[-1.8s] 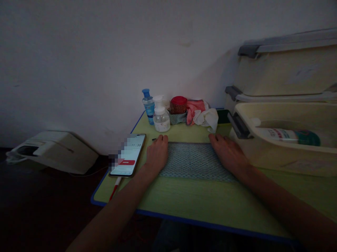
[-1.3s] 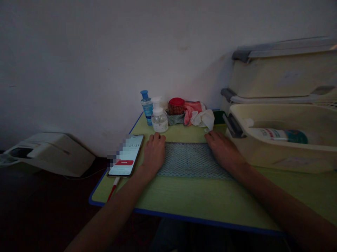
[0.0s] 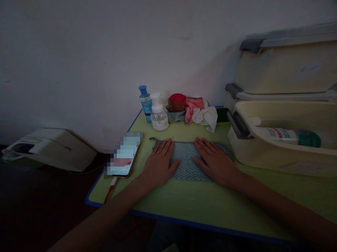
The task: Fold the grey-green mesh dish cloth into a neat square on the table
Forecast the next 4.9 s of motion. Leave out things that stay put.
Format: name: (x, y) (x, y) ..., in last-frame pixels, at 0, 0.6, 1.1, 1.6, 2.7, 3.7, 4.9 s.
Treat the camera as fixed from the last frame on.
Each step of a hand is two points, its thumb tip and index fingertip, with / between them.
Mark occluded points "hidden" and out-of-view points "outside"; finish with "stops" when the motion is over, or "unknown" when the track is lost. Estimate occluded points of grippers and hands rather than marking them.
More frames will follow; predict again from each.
grey-green mesh dish cloth: (189, 160) (189, 160) (192, 166) (196, 168) (204, 177) (203, 176) (203, 171)
left hand: (178, 159)/(174, 143) (177, 160)/(170, 143) (175, 160)/(170, 144) (187, 147)/(179, 137) (199, 147)/(203, 133) (219, 181)/(211, 153) (223, 248)/(219, 187)
right hand: (193, 158)/(194, 142) (199, 161)/(200, 143) (204, 168)/(202, 150) (212, 182)/(207, 159) (211, 251)/(201, 203) (245, 195)/(237, 203) (248, 200)/(236, 203)

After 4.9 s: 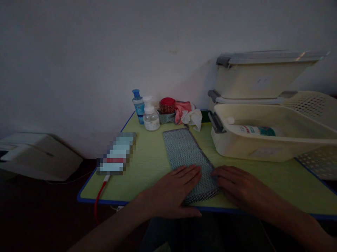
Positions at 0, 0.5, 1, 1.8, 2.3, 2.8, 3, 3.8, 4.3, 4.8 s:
grey-green mesh dish cloth: (188, 160) (189, 160) (188, 160) (188, 184) (188, 178) (186, 166) (184, 167) stops
left hand: (204, 220)/(202, 175) (201, 212)/(203, 176) (180, 184)/(200, 173) (198, 251)/(204, 223) (192, 206)/(198, 205) (176, 142)/(171, 152) (174, 143)/(170, 150) (169, 150)/(173, 150) (166, 149)/(170, 147) (167, 148)/(170, 150)
right hand: (224, 182)/(216, 186) (225, 178)/(212, 179) (223, 177)/(208, 174) (232, 218)/(219, 226) (232, 206)/(223, 206) (195, 146)/(199, 152) (191, 147)/(193, 151) (191, 150)/(189, 153) (190, 149)/(188, 151) (191, 150)/(188, 149)

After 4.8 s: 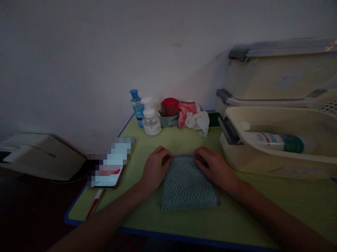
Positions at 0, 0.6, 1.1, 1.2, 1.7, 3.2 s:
grey-green mesh dish cloth: (189, 183) (188, 184) (188, 184) (188, 184) (188, 184) (190, 161)
left hand: (168, 157)/(172, 159) (167, 158)/(174, 156) (161, 163)/(173, 158) (163, 160)/(173, 156) (184, 184)/(188, 160) (192, 166)/(191, 144)
right hand: (196, 160)/(193, 159) (193, 163)/(186, 157) (192, 165)/(186, 157) (192, 167)/(185, 155) (186, 185)/(180, 160) (185, 166)/(186, 143)

